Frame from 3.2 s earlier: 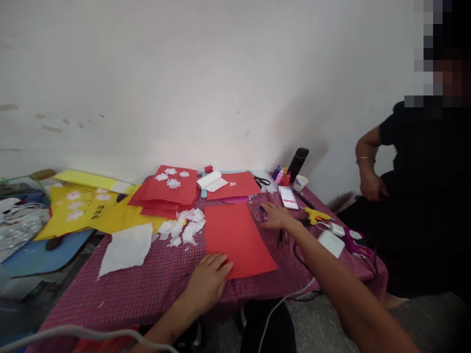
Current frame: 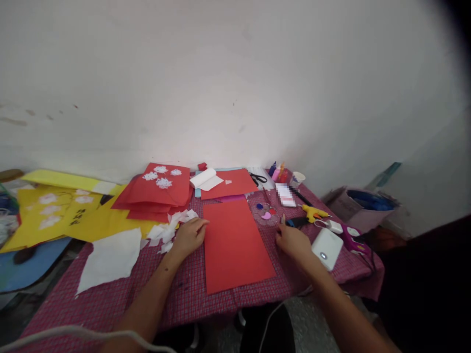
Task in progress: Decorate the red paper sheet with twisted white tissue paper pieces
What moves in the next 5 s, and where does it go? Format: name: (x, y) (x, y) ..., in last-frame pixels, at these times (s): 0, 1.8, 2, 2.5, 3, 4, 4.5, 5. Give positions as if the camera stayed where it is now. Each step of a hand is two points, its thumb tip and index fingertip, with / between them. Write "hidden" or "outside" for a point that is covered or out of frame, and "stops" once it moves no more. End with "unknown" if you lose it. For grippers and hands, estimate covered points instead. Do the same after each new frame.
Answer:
black pen: (280, 226) (242, 208) (236, 210) (240, 205) (237, 211) (227, 214) (222, 219) (222, 218)
left hand: (204, 226)/(210, 223) (209, 234)/(213, 233) (213, 241)/(217, 229) (215, 251)/(218, 233) (215, 252)/(218, 232) (214, 244)/(216, 230) (218, 236)/(213, 240) (218, 235)/(214, 239)
right hand: (280, 233)/(280, 233) (240, 207)/(242, 212) (237, 209)/(238, 215) (244, 202)/(246, 208) (235, 213)/(237, 216) (230, 217)/(231, 223) (227, 224)/(223, 224) (226, 223)/(222, 225)

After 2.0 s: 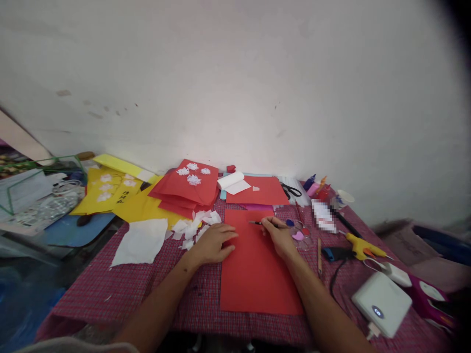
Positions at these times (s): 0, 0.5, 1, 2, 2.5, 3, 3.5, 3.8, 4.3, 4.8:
black pen: (268, 224) (274, 219) (271, 226) (259, 228) (252, 234) (252, 232) (251, 230) (251, 228) (271, 219) (267, 221)
left hand: (234, 248)/(239, 237) (234, 260)/(239, 241) (234, 261)/(240, 240) (234, 252)/(238, 238) (240, 245)/(233, 247) (240, 244)/(235, 246) (239, 240)/(233, 243) (238, 239)/(233, 242) (237, 242)/(232, 242) (232, 241)/(231, 241)
right hand: (264, 220)/(265, 227) (274, 214)/(274, 221) (262, 224)/(263, 228) (256, 228)/(255, 234) (252, 235)/(247, 233) (251, 233)/(245, 234) (250, 229)/(246, 232) (250, 226)/(246, 233) (272, 214)/(270, 226) (266, 220)/(263, 219)

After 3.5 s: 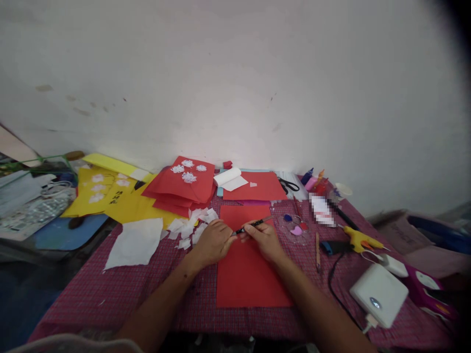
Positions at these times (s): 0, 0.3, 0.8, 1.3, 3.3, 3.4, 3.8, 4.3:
black pen: (248, 227) (248, 226) (267, 216) (265, 218) (261, 222) (263, 220) (259, 219) (277, 213)
right hand: (247, 226)/(243, 229) (247, 223)/(243, 230) (269, 211)/(267, 222) (263, 217)/(260, 216) (259, 224)/(255, 221) (260, 223)/(256, 219) (259, 223)/(255, 217) (277, 215)/(274, 212)

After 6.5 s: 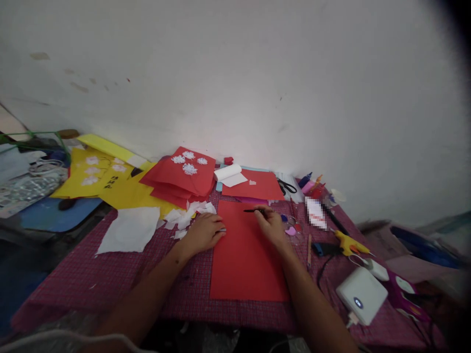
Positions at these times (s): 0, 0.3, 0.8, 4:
black pen: (258, 211) (263, 210) (249, 219) (266, 230)
right hand: (257, 212)/(254, 209) (263, 212)/(259, 208) (250, 224)/(244, 218) (266, 224)/(266, 230)

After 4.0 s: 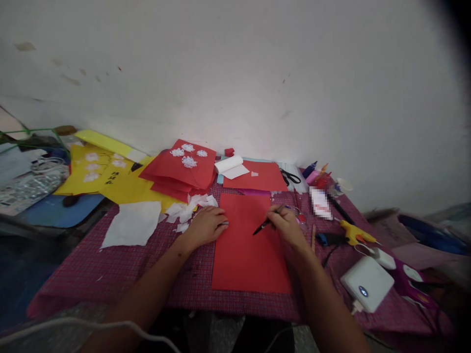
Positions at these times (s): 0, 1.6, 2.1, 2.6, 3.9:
black pen: (268, 222) (266, 207) (263, 210) (264, 211) (266, 208)
right hand: (268, 216)/(268, 222) (264, 210)/(260, 207) (262, 213)/(258, 210) (264, 212)/(260, 212) (265, 208)/(262, 209)

